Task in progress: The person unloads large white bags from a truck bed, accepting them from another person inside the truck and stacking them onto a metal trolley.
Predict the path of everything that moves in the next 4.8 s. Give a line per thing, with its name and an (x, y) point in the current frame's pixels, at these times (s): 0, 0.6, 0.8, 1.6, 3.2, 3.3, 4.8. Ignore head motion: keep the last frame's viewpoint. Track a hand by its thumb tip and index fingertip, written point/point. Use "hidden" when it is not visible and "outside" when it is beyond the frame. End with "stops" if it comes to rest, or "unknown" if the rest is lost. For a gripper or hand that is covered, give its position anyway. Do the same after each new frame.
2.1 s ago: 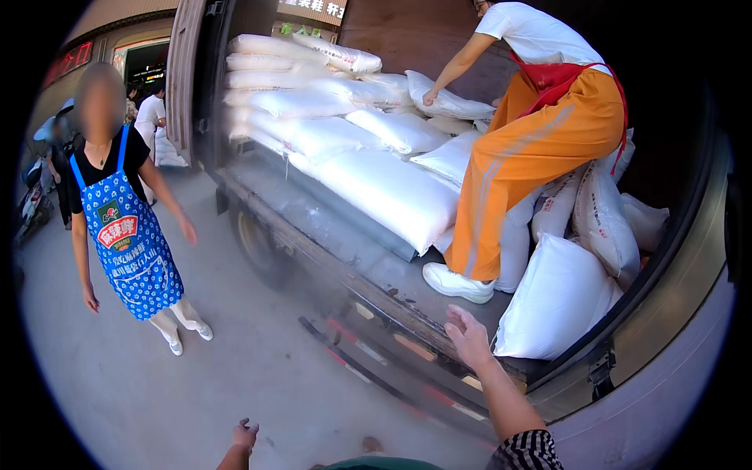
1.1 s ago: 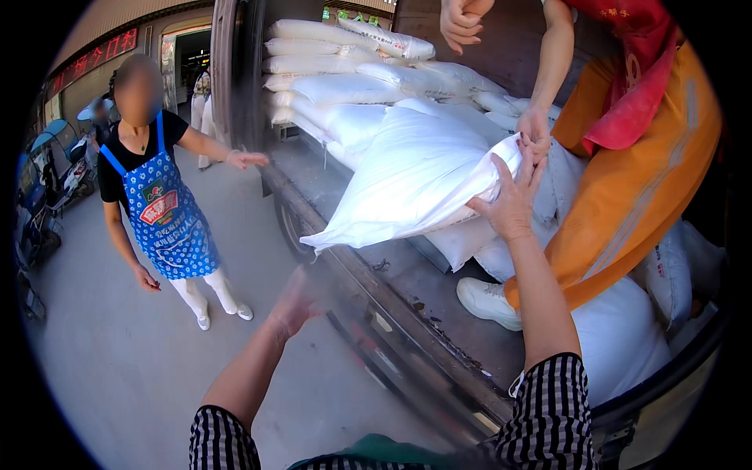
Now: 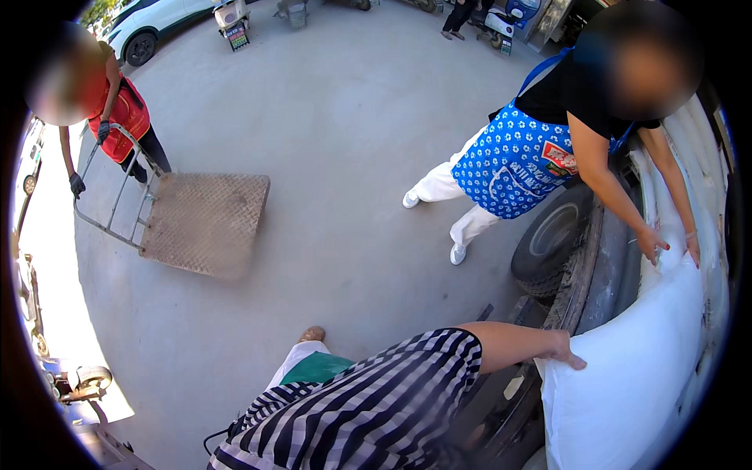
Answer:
large white bag: (635, 364) (599, 344) (577, 355) (495, 287) (326, 174) stops
large white bag: hidden hidden hidden hidden (687, 351) (688, 348) (630, 308)
left hand: (583, 369)/(565, 351) (517, 383)/(492, 366) (505, 389)/(486, 374) (407, 331)/(387, 327) (532, 279)/(532, 251) (562, 293)/(559, 266) (628, 380)/(616, 386)
right hand: outside outside outside (523, 412)/(535, 416) (649, 403)/(636, 404) (651, 401)/(636, 401) (681, 326)/(690, 321)

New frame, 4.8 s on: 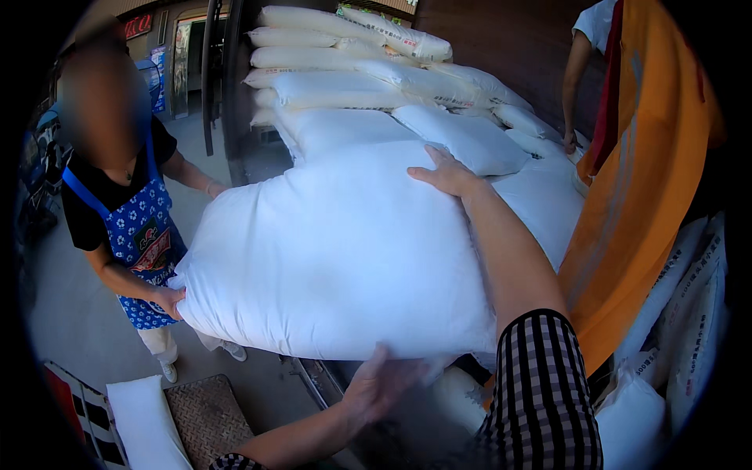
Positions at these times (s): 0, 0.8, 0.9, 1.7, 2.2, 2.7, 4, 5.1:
large white bag: (335, 253) (224, 372) (211, 391) (142, 446) (125, 407) stops
large white bag: hidden hidden hidden hidden (539, 312) (389, 323) (390, 252) (234, 381)
left hand: (371, 343)/(397, 335) outside outside outside (168, 462)/(168, 455) (236, 380)/(239, 351) (403, 368)/(410, 355) outside
right hand: (411, 177)/(430, 150) (313, 364)/(342, 345) (289, 414)/(311, 403) outside (244, 467)/(251, 461) (534, 312)/(571, 286) (427, 245)/(448, 212) (359, 354)/(379, 326)

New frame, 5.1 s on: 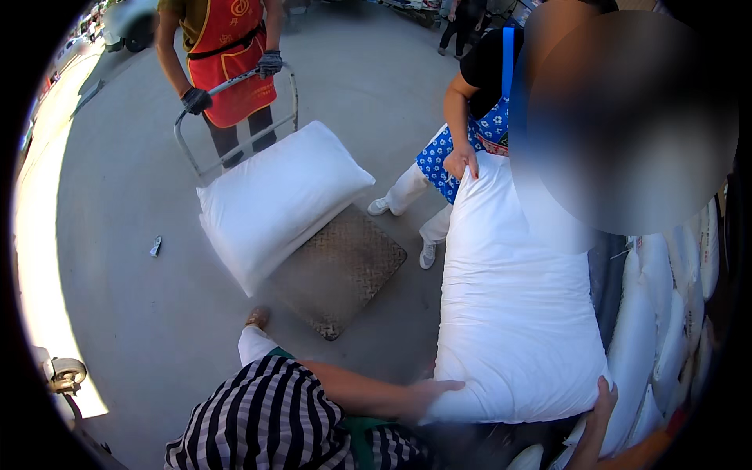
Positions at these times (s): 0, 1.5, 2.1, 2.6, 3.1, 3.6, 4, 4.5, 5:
large white bag: (517, 294) (331, 237) (463, 264) (463, 264) (463, 264) (463, 264) (463, 264) (463, 264) hidden
large white bag: hidden hidden hidden (634, 291) (639, 336) (634, 342) (589, 339) (501, 285) (337, 231)
left hand: (458, 384)/(453, 393) (271, 255)/(268, 247) (205, 222)/(204, 224) (303, 222)/(303, 229) (565, 416)/(561, 395) (613, 419)/(600, 421) (571, 398)/(554, 407) (428, 326)/(419, 335) (276, 237)/(268, 225)
right hand: (602, 376)/(607, 374) (318, 323)/(321, 327) (364, 346)/(369, 349) (520, 396)/(524, 392) (664, 407)/(664, 415) (671, 383)/(673, 386) (665, 364)/(659, 366) (568, 373)/(562, 375) (323, 302)/(327, 312)

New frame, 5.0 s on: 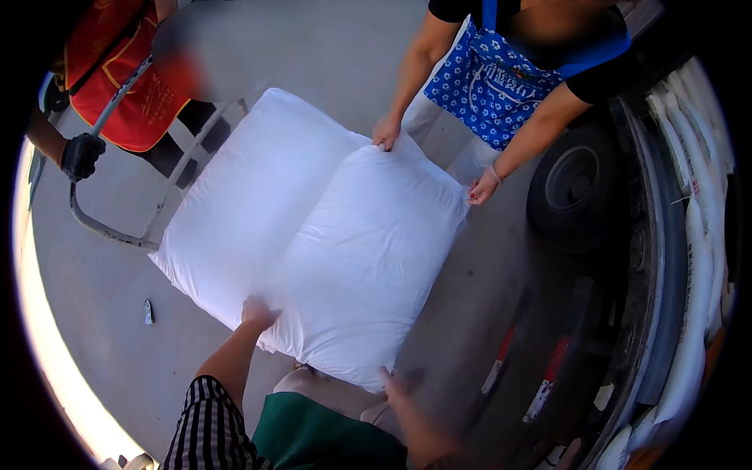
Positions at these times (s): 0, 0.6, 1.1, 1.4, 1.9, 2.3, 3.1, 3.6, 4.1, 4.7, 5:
large white bag: (364, 258) (406, 235) (459, 243) stops
large white bag: hidden hidden hidden hidden (694, 368) (702, 339) (683, 310) (667, 317) (494, 282) (236, 214) (275, 134)
left hand: (286, 313)/(264, 295) (368, 304)/(340, 274) (669, 407)/(655, 377) (677, 389)/(662, 365) (678, 373)/(664, 363) (694, 376)/(685, 371) unknown
right hand: (388, 370)/(394, 374) (574, 389)/(575, 378) unknown

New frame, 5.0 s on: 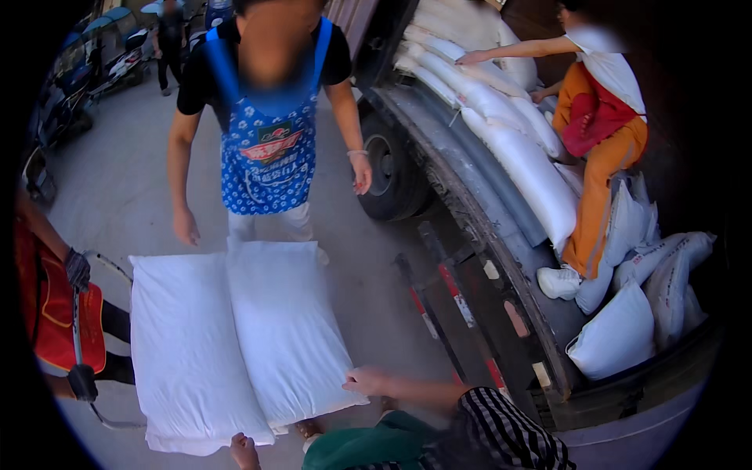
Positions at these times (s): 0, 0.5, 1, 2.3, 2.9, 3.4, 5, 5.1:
large white bag: (482, 76) (482, 76) (482, 76) (468, 119) (428, 206) (304, 342) (283, 306) (283, 306)
left hand: (254, 434)/(244, 429) (365, 322)/(358, 318) (514, 216)/(503, 205) (549, 159)/(548, 162) (504, 272)/(495, 270) (283, 427)/(274, 425) (475, 173)/(458, 155) (483, 158)/(469, 139)
right hand: (349, 386)/(358, 384) (537, 241)/(536, 244) (590, 190)/(589, 190) (550, 162)/(548, 164) (537, 181)/(536, 181) (388, 402)/(390, 400) (548, 152)/(557, 154) (548, 146)/(558, 149)

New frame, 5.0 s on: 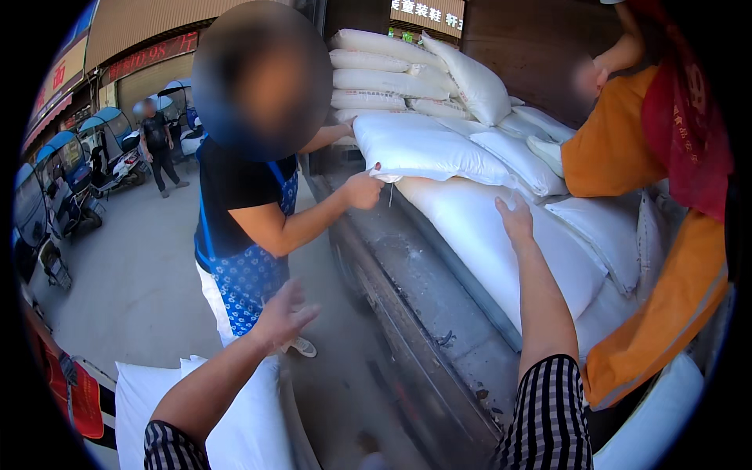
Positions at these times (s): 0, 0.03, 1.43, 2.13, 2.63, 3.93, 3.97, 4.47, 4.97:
large white bag: (429, 149) (429, 149) (412, 157) (410, 161) (366, 172) (363, 233) (361, 239) (321, 327) outside
left hand: (317, 309)/(300, 281) (330, 279)/(313, 251) (390, 168)/(381, 189) (397, 184)/(394, 201) (313, 223)/(313, 241) (304, 311)/(323, 320) (307, 310)/(326, 320) (296, 379)/(311, 388) unknown
right hand: (496, 200)/(517, 194) (497, 189)/(519, 184) (480, 154)/(497, 164) (484, 156)/(488, 159) (426, 180)/(433, 183) (437, 273)/(451, 268) (438, 277)/(452, 269) (450, 330)/(467, 317) outside

